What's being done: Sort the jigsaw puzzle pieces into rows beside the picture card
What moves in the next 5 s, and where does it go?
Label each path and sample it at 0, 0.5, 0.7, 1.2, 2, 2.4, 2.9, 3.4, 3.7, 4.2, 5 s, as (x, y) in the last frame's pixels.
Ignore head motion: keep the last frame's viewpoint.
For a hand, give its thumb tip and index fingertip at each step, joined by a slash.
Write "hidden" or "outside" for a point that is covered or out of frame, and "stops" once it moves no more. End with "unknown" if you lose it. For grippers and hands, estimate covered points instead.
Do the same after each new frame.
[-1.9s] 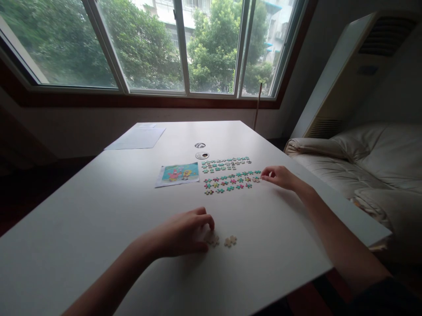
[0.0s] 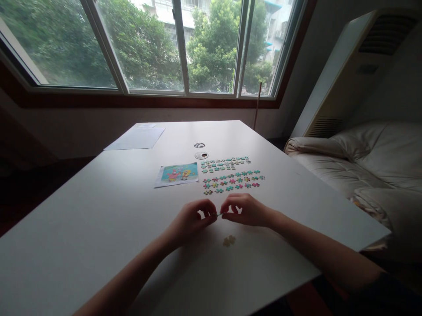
teal patterned jigsaw piece with beige back: (218, 215) (219, 213) (220, 212) (217, 209) (230, 189) (234, 184) (263, 183) stops
left hand: (215, 217)/(214, 218) (218, 217)/(217, 218) (219, 215)/(217, 219) (215, 210)/(214, 216) (213, 228)/(216, 225) (216, 231)/(220, 226) (213, 229)/(218, 222) (212, 230)/(217, 223) (209, 230)/(214, 224) (208, 230)/(212, 227) (209, 228)/(211, 227)
right hand: (226, 218)/(223, 215) (227, 214)/(223, 213) (229, 213)/(223, 213) (225, 211)/(223, 208) (239, 191)/(236, 190) (242, 185)/(240, 184) (265, 183)/(266, 184) (266, 183)/(266, 184) (264, 184)/(263, 183) (244, 194)/(243, 194) (219, 231)/(219, 225)

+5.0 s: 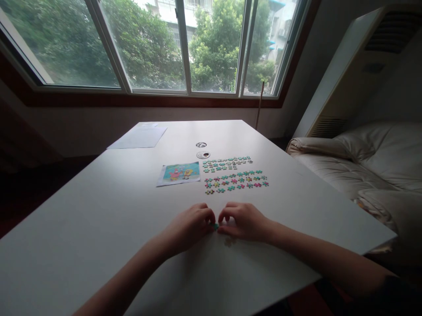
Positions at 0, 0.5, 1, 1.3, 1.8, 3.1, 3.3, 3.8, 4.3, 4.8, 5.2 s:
turquoise jigsaw edge piece: (216, 226) (216, 223) (215, 225) (217, 225) (216, 208) (231, 179) (238, 170) (241, 167) stops
green jigsaw piece with beige back: (230, 241) (230, 241) (230, 241) (230, 241) (230, 241) hidden hidden (226, 239) (220, 214) (217, 209) (218, 210)
left hand: (211, 227)/(213, 226) (210, 224)/(211, 224) (209, 226)/(211, 224) (210, 225)/(212, 227) (215, 209)/(214, 209) (229, 247)/(232, 245) (225, 244)/(229, 243) (225, 237)/(225, 239) (219, 211)/(216, 220) (216, 206)/(213, 216) (216, 206)/(214, 215)
right hand: (221, 231)/(221, 224) (221, 227)/(220, 223) (220, 228)/(219, 222) (223, 227)/(221, 221) (225, 208)/(223, 207) (239, 181)/(237, 180) (243, 170)/(242, 170) (244, 167)/(244, 167) (234, 189)/(232, 189) (225, 209)/(222, 208) (227, 209)/(226, 209)

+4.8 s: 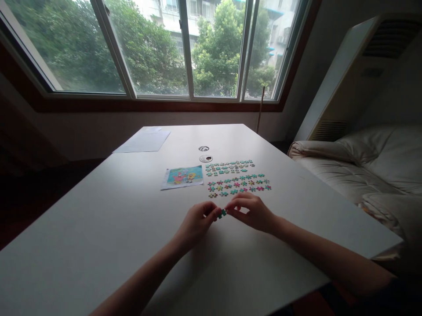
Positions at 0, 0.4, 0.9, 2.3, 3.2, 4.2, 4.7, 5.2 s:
green jigsaw piece with beige back: (222, 212) (223, 213) (235, 195) (275, 186) stops
cartoon picture card: (183, 177) (183, 177) (183, 177) (183, 177) (182, 177) (178, 187) stops
left hand: (221, 210)/(217, 219) (221, 209)/(219, 218) (217, 210)/(214, 218) (209, 209)/(205, 217) (178, 197)/(178, 187) (180, 213)/(174, 199) stops
right hand: (230, 212)/(227, 211) (231, 213)/(230, 212) (244, 196)/(242, 196) (279, 183)/(279, 183) (237, 212)/(233, 215) (236, 216)/(233, 218) (235, 216)/(232, 217) (232, 206)/(229, 207)

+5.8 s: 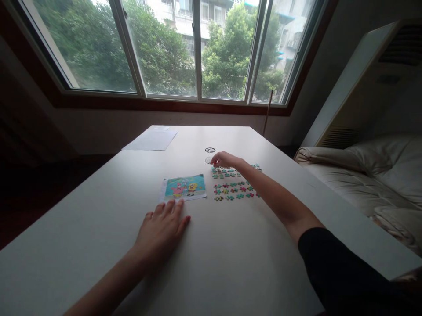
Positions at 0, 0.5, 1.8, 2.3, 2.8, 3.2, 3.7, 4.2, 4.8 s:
turquoise jigsaw corner piece: (214, 166) (212, 168) (226, 224) stops
light green jigsaw edge piece: (231, 168) (231, 168) (231, 168) (231, 168) (230, 168) (226, 177) (235, 222) stops
left hand: (186, 217)/(182, 201) (184, 217)/(180, 202) (210, 233)/(213, 218) (214, 240)/(220, 222) (214, 240)/(220, 221) (214, 240)/(221, 222) (213, 239)/(225, 226) (215, 241)/(225, 224) (214, 241)/(221, 222)
right hand: (215, 168)/(212, 165) (213, 170)/(210, 167) (229, 213)/(230, 213) (231, 168)/(230, 167) (229, 171)/(229, 167) (228, 181)/(226, 178) (238, 223)/(239, 220) (239, 224)/(237, 222) (230, 168)/(230, 168)

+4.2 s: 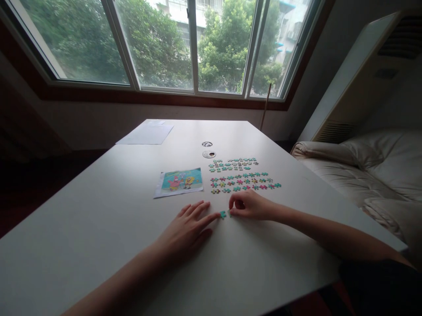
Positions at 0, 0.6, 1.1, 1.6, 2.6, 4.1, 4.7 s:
cartoon picture card: (180, 182) (180, 182) (180, 182) (180, 182) (180, 182) (179, 184) (175, 192)
teal green jigsaw edge piece: (220, 161) (220, 161) (219, 160) (228, 183) (240, 209) stops
pale green jigsaw edge piece: (231, 161) (231, 161) (231, 161) (231, 161) (230, 160) (250, 208) (251, 207)
left hand: (210, 230)/(220, 214) (209, 230)/(216, 212) (208, 229)/(215, 211) (207, 229)/(214, 212) (208, 229)/(215, 212) (195, 214)/(190, 195) (198, 228)/(191, 205)
right hand: (233, 214)/(232, 211) (226, 161)/(226, 161) (218, 164)/(221, 162) (231, 185)/(231, 183) (235, 163)/(233, 163) (252, 210)/(249, 208) (255, 209)/(252, 205)

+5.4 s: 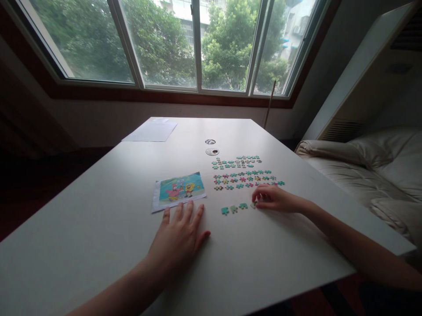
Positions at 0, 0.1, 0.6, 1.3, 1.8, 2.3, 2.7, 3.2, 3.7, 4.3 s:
light green jigsaw edge piece: (234, 209) (234, 209) (234, 209) (234, 209) (234, 209) (234, 209) (234, 209) (234, 209) (236, 211) (251, 221)
pale green jigsaw edge piece: (254, 205) (255, 210) (245, 226) (239, 228) (240, 230) (241, 230) (239, 231) (236, 228) (227, 226) (229, 232)
left hand: (207, 229)/(202, 207) (206, 231)/(203, 209) (223, 261)/(234, 246) (225, 258)/(237, 239) (223, 258)/(237, 237) (223, 259)/(237, 236) (224, 259)/(237, 234) (223, 257)/(237, 235) (220, 258)/(228, 231) (218, 265)/(229, 238)
right hand: (258, 207)/(254, 204) (259, 212)/(255, 209) (249, 225)/(245, 224) (243, 228)/(236, 223) (243, 237)/(245, 228) (246, 238)/(245, 227) (244, 232)/(239, 229) (244, 213)/(237, 209) (245, 216)/(236, 213) (253, 225)/(252, 223)

